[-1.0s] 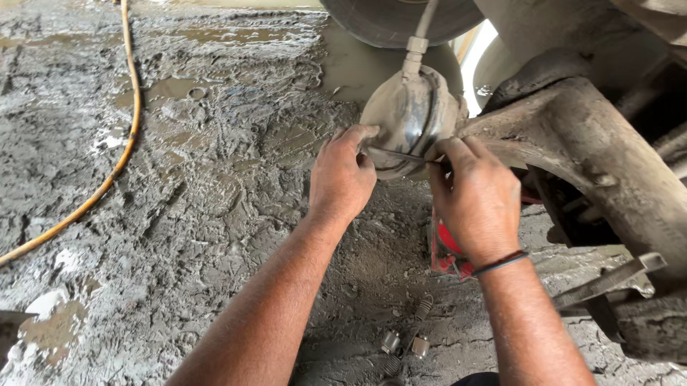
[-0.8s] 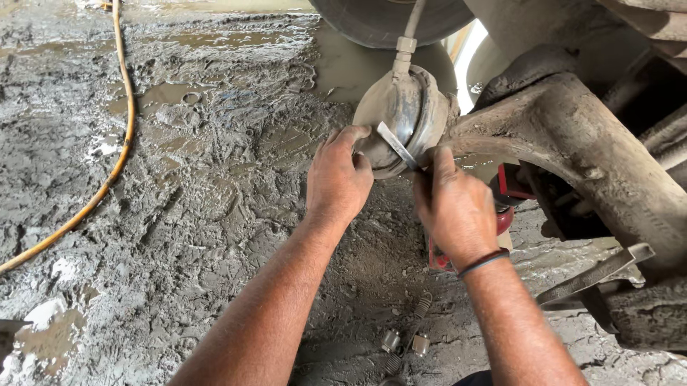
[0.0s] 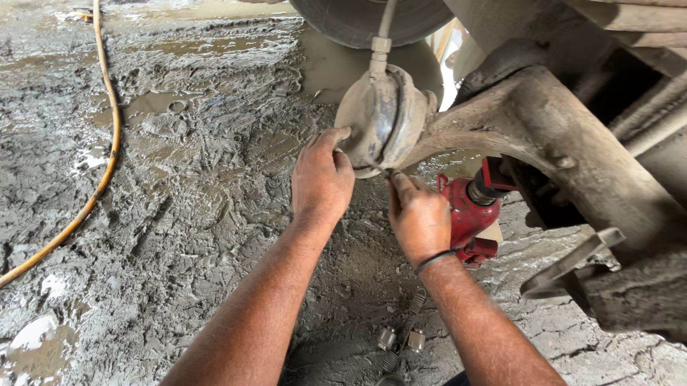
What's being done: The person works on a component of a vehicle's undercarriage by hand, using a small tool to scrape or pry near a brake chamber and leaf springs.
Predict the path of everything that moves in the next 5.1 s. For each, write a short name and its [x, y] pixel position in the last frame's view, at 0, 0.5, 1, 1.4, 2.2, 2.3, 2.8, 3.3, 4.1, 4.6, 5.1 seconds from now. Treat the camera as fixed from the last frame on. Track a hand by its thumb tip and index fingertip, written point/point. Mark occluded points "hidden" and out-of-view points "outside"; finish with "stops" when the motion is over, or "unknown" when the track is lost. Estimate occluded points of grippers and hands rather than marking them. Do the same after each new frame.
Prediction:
small flat metal tool: [391, 175] [375, 184] [373, 187] [368, 187] [380, 187] [381, 190] [384, 180] [388, 179] [397, 171] [416, 162] [409, 168]
left hand: [341, 153]/[347, 135] [359, 141]/[351, 126] [371, 152]/[361, 123] [370, 131]/[359, 124] [373, 127]/[360, 125] [378, 134]/[358, 116] [400, 150]/[359, 114] stops
right hand: [390, 184]/[395, 177] [384, 198]/[383, 190] [375, 197]/[372, 184] [376, 196]/[370, 202] [396, 205]/[392, 203] [401, 202]/[396, 199] [397, 186]/[396, 182] [407, 185]/[403, 178] [424, 179]/[422, 173] [436, 168]/[432, 159] [425, 179]/[428, 178]

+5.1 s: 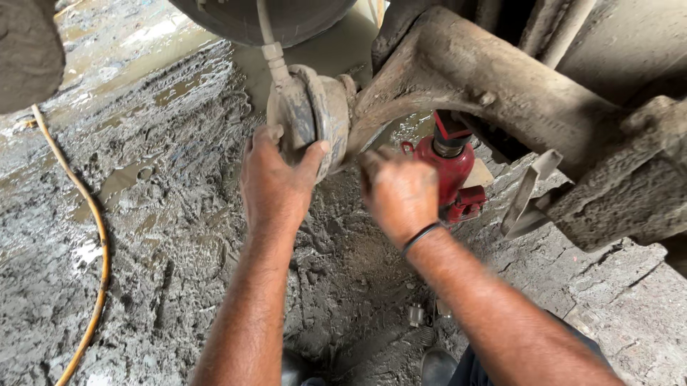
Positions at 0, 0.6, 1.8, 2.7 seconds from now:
small flat metal tool: [350, 164] [353, 156] [365, 139] [348, 128]
left hand: [325, 148]/[277, 130] [327, 148]/[280, 132] [331, 153]/[280, 139] [334, 158]/[286, 143]
right hand: [370, 168]/[372, 166] [359, 173]/[360, 162] [385, 136]/[382, 129] [360, 155]/[357, 123]

